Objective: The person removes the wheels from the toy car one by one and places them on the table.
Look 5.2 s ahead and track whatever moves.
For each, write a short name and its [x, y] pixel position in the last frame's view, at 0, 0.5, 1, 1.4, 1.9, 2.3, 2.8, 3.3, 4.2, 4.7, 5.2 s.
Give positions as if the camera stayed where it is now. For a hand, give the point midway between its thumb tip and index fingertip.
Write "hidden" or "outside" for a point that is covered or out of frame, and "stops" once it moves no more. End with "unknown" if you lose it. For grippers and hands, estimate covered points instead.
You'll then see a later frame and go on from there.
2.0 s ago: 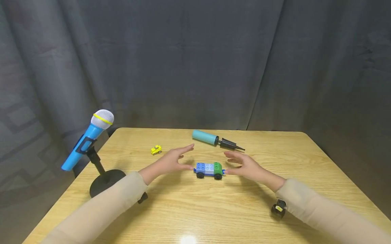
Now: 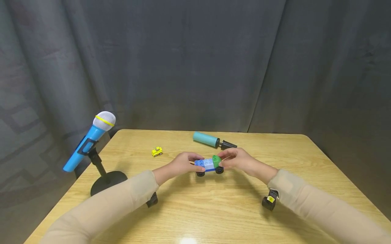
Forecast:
blue and green block toy car: [208, 164] [206, 163] [203, 161] [201, 152] [202, 150] [204, 150] [204, 151] [203, 151] [205, 150] [207, 150] [204, 147]
black toy wheel: [219, 170] [217, 167] [214, 164] [211, 152] [212, 150] [213, 149] [213, 149] [213, 151] stops
black toy wheel: [200, 174] [198, 174] [195, 173] [194, 165] [195, 164] [197, 163] [198, 165] [198, 166] [199, 164] [201, 162] [198, 161]
left hand: [207, 165] [210, 165] [208, 163] [205, 154] [206, 152] [207, 152] [208, 152] [208, 154] [209, 154] [213, 155] [208, 149]
right hand: [221, 162] [217, 159] [215, 153] [219, 155] [215, 159] [216, 154] [216, 154] [216, 156] [216, 154] [220, 157] [219, 159]

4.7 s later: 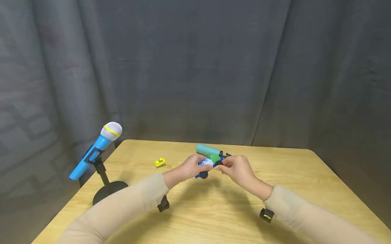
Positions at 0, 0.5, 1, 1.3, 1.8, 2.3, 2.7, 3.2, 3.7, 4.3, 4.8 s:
blue and green block toy car: [210, 162] [206, 159] [203, 158] [202, 159] [203, 158] [203, 158] [203, 158] [204, 158] [203, 158] [204, 157] [207, 158]
black toy wheel: [219, 164] [217, 166] [218, 167] [222, 166] [217, 183] [204, 201] [200, 205] [197, 209] stops
black toy wheel: [203, 174] [200, 172] [196, 171] [195, 172] [196, 171] [196, 171] [196, 171] [197, 171] [198, 171] [199, 170] [202, 172]
left hand: [215, 167] [210, 161] [207, 159] [206, 160] [205, 159] [205, 159] [206, 160] [207, 161] [207, 161] [207, 159] [211, 162]
right hand: [222, 170] [221, 172] [222, 173] [226, 169] [221, 183] [209, 200] [203, 205] [200, 209] [201, 206] [205, 184] [203, 182]

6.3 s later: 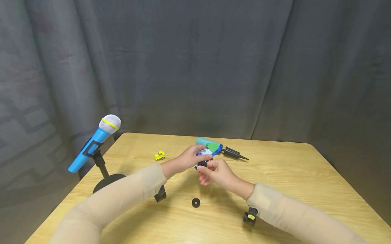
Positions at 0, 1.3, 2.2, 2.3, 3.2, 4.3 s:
black toy wheel: [203, 164] [214, 172] [215, 196] [215, 198] [215, 203] [215, 203]
right hand: [201, 174] [217, 175] [218, 196] [218, 197] [217, 198] [221, 148]

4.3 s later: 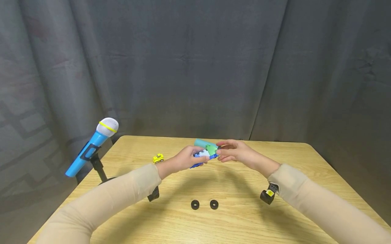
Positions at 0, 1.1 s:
blue and green block toy car: [205, 154] [211, 144]
left hand: [211, 159] [201, 145]
right hand: [219, 149] [226, 143]

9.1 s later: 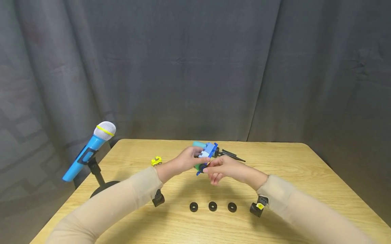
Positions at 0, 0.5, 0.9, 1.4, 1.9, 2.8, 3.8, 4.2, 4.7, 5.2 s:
blue and green block toy car: [205, 155] [203, 154] [203, 153] [204, 152] [203, 152] [201, 153] [198, 159] [197, 158] [197, 159] [201, 158]
black toy wheel: [204, 167] [201, 165] [200, 164] [201, 164] [202, 163] [229, 168] [254, 194] [259, 204] stops
left hand: [210, 156] [208, 154] [207, 154] [209, 153] [207, 152] [205, 153] [201, 159] [200, 159] [201, 159] [205, 158]
right hand: [208, 175] [203, 173] [202, 172] [203, 172] [204, 171] [234, 173] [259, 195] [264, 204] [262, 198] [242, 166]

